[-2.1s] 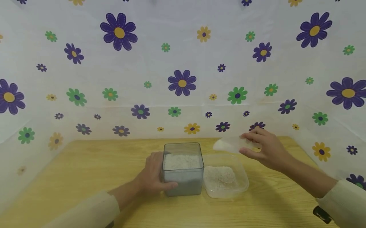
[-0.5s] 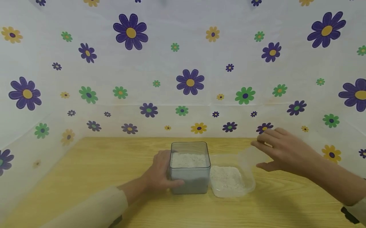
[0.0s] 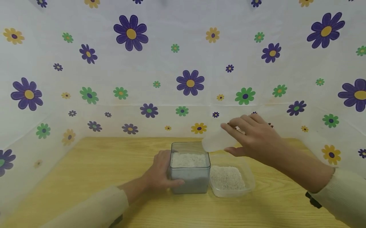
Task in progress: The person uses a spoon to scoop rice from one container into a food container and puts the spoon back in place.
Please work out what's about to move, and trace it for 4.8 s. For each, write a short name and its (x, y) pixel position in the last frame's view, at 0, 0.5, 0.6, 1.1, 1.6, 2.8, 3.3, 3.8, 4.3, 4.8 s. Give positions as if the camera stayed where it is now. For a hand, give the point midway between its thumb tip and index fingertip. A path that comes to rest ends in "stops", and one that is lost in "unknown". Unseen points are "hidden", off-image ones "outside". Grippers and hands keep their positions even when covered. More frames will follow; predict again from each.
translucent white plastic scoop: (220, 141) (191, 150) (191, 150) (186, 156) (189, 156) (203, 141) (225, 139) (241, 156) (247, 161) (247, 153)
right hand: (214, 136) (189, 144) (189, 144) (184, 152) (186, 152) (205, 137) (226, 137) (237, 152) (243, 155) (241, 149)

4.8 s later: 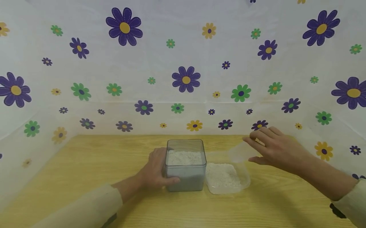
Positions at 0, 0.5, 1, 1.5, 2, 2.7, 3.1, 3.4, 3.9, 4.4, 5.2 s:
translucent white plastic scoop: (243, 151) (232, 133) (205, 140) (188, 151) (183, 157) (185, 156) (187, 153) (190, 147) (210, 142) (243, 152) (254, 153)
right hand: (237, 147) (228, 133) (203, 139) (187, 148) (182, 154) (187, 151) (193, 146) (197, 142) (216, 138) (245, 148) (254, 149)

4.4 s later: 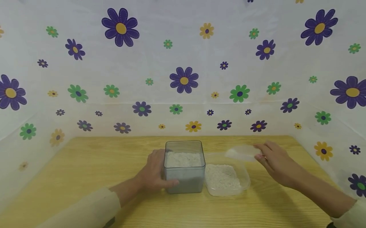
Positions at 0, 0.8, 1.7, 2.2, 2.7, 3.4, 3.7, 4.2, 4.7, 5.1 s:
translucent white plastic scoop: (242, 153) (253, 154) (244, 149) (216, 139) (196, 148) (188, 155) (184, 157) (183, 156) (186, 153) (189, 148)
right hand: (244, 149) (253, 150) (243, 144) (219, 131) (194, 139) (188, 150) (184, 151) (184, 149) (190, 146) (196, 142)

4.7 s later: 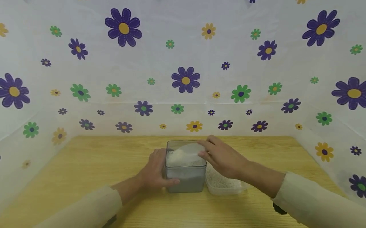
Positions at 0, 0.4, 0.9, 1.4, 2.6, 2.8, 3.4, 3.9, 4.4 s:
translucent white plastic scoop: (188, 153) (191, 148) (212, 142) (230, 157) (240, 157) (232, 146) (189, 146) (183, 156) (182, 158)
right hand: (191, 146) (197, 141) (218, 137) (232, 152) (234, 142) (229, 133) (190, 132) (180, 143) (179, 147)

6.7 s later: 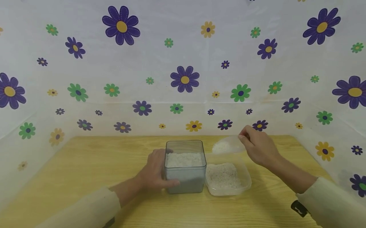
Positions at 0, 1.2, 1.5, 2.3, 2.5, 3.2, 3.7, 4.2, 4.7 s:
translucent white plastic scoop: (228, 145) (249, 165) (246, 165) (201, 143) (192, 148) (181, 156) (180, 159) (181, 159) (182, 155)
right hand: (231, 135) (245, 149) (240, 148) (206, 131) (195, 134) (180, 144) (180, 148) (180, 147) (185, 142)

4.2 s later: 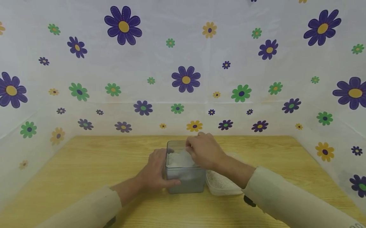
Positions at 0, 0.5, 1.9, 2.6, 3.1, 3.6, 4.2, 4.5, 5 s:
translucent white plastic scoop: (182, 158) (183, 155) (222, 140) (227, 163) (225, 161) (233, 151) (206, 136) (196, 146) (189, 159)
right hand: (181, 147) (185, 142) (225, 130) (227, 150) (227, 148) (236, 139) (208, 122) (195, 133) (183, 142)

